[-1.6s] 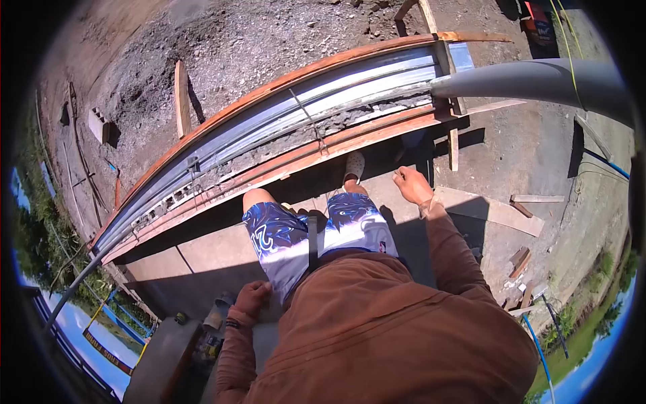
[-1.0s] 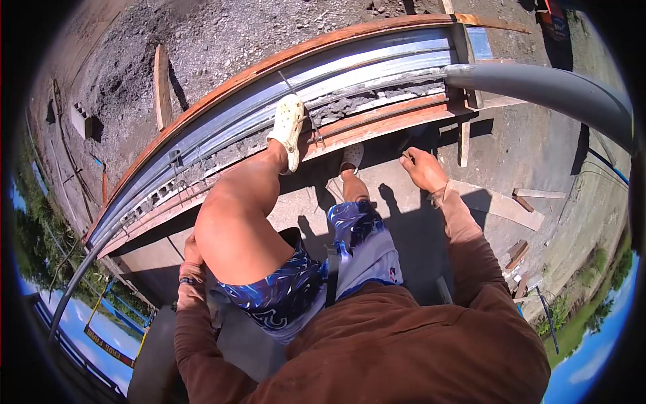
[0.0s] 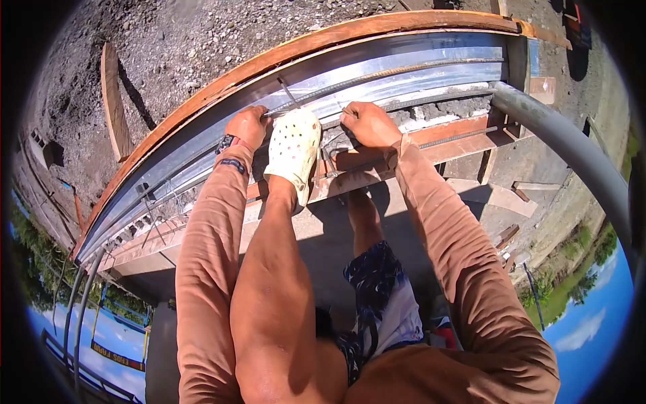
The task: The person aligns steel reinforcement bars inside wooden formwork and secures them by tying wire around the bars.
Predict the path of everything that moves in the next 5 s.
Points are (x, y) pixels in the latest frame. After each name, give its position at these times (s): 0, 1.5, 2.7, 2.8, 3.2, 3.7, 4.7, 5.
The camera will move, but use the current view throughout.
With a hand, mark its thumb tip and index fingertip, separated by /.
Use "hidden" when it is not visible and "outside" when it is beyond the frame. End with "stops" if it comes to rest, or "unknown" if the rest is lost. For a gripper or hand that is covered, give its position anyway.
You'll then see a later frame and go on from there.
thin tie wire: (277, 111) hidden (266, 113) (268, 113) (267, 103) (286, 100) (302, 98) (302, 98)
metal wire-twisting hook: (345, 111) hidden hidden hidden hidden hidden (325, 97) (322, 99)
left hand: (267, 121)/(265, 111) (265, 120)/(263, 115) (260, 118)/(254, 111) (260, 118)/(256, 111) (257, 104)/(262, 100) (273, 101)/(282, 96) (290, 90)/(281, 101) (290, 90)/(282, 100)
right hand: (343, 116)/(347, 115) (356, 65)/(358, 77) (345, 73)/(348, 83) (342, 76)/(343, 85) (341, 75)/(342, 84) (341, 75)/(342, 83) (334, 92)/(324, 90) (334, 95)/(331, 88)

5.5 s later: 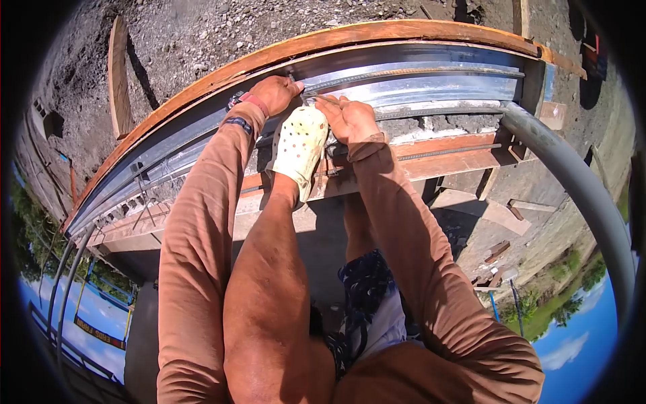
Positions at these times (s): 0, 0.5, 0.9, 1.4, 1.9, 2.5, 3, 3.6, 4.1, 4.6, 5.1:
metal wire-twisting hook: (328, 100) (329, 98) (327, 99) (312, 113) (341, 104) (314, 98) (323, 95) hidden hidden (312, 92) (313, 84)
left hand: (303, 85)/(289, 94) (304, 82)/(289, 90) (302, 82)/(288, 89) (297, 91)/(295, 89) (295, 90)/(296, 89) (296, 90)/(292, 89) (270, 102)/(268, 109) (308, 101)/(314, 108) stops
right hand: (343, 96)/(335, 99) (343, 94)/(340, 91) (341, 99)/(340, 92) (314, 102)/(316, 106) (352, 108)/(351, 109) (318, 99)/(322, 104) (318, 95)/(325, 101) (312, 88)/(319, 94) (309, 91)/(324, 93) (317, 92)/(320, 90) (317, 81)/(314, 80)

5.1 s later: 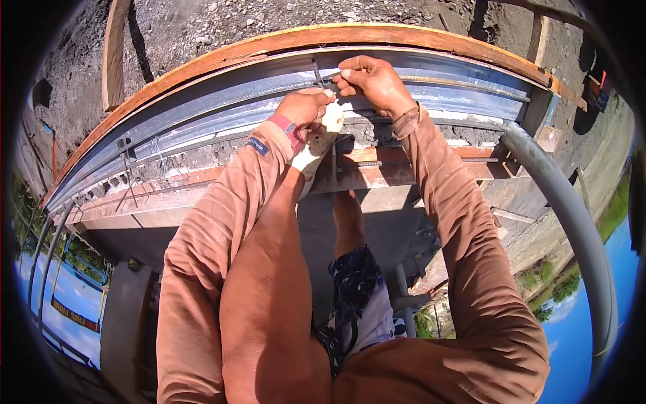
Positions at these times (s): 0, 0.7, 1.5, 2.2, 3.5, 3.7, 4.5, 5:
thin tie wire: (325, 86) hidden hidden hidden (321, 85) (319, 79) (317, 82) (311, 82)
metal wire-twisting hook: (334, 76) (317, 68) hidden hidden hidden hidden hidden (325, 84)
left hand: (331, 93)/(335, 99) (329, 101)/(329, 107) (317, 99)/(328, 99) (319, 98)/(311, 81) (314, 76)/(308, 80) (317, 74)/(309, 78) (317, 75)/(303, 74) (304, 68)/(295, 79)
right hand: (340, 74)/(335, 72) (321, 57)/(326, 69) (272, 117)/(272, 115) (278, 83)/(276, 86) (336, 96)/(331, 90) (330, 89)/(331, 85) (329, 86)/(331, 83) (333, 92)/(337, 89)

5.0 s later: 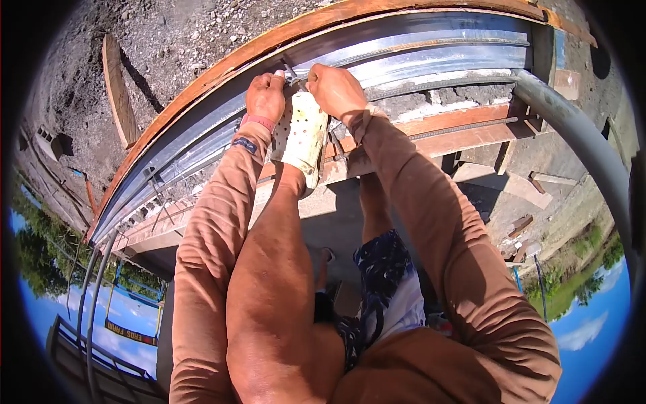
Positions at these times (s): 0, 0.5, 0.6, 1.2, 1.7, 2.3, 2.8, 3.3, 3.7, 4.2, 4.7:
metal wire-twisting hook: (301, 80) hidden hidden hidden hidden (291, 89) (288, 89) (292, 78) (297, 95) (307, 90) (315, 86)
left hand: (279, 70)/(276, 82) (281, 82)/(287, 90) (280, 79)/(287, 90) (282, 79)/(280, 92) (279, 77)/(284, 89) (280, 76)/(281, 90) (280, 76)/(281, 88) (279, 80)/(285, 82) (278, 78)/(277, 93) (282, 79)/(283, 88) (287, 83)/(285, 81)
right hand: (309, 85)/(315, 81) (284, 116)/(290, 97) (284, 117)/(292, 94) (284, 114)/(304, 79) (284, 113)/(294, 69) (294, 97)/(304, 85) (267, 106)/(265, 106) (278, 109)/(292, 116) (299, 118)/(319, 105) (317, 110)/(330, 104) (334, 92)/(332, 90)

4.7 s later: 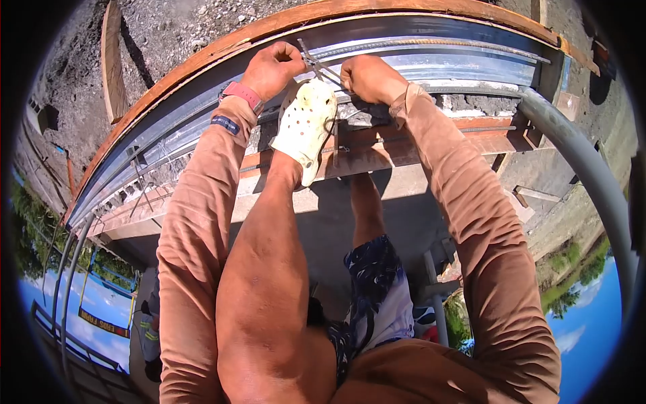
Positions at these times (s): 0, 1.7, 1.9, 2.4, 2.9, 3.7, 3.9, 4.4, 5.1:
metal wire-twisting hook: (329, 74) hidden hidden (287, 58) (301, 45) hidden hidden hidden hidden
left hand: (303, 65)/(300, 64) (293, 74)/(292, 66) (282, 72)/(284, 64) (297, 85)/(286, 66) (300, 78)/(286, 62) (300, 82)/(287, 63) (298, 82)/(285, 66) (288, 82)/(281, 65) (278, 82)/(270, 65)
right hand: (349, 82)/(347, 80) (272, 53)/(282, 40) (271, 59)/(284, 35) (289, 41)/(289, 40) (299, 22)/(294, 20) (269, 32)/(263, 32) (258, 39)/(253, 39) (248, 68)/(251, 65) (251, 79)/(257, 54)

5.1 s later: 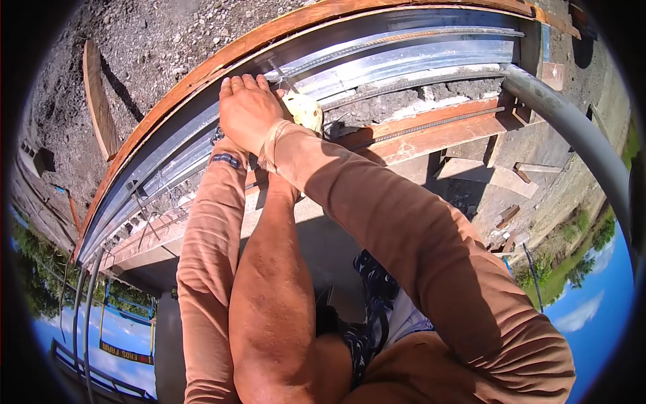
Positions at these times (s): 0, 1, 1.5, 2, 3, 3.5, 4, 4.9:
metal wire-twisting hook: hidden hidden (248, 124) (474, 224) hidden hidden hidden hidden
left hand: (259, 100)/(249, 85) (247, 118)/(244, 96) (212, 142)/(197, 132) (225, 221)/(217, 209) unknown
right hand: (230, 104)/(232, 78) (255, 126)/(254, 112) (262, 129)/(257, 121) (469, 225)/(468, 224) unknown

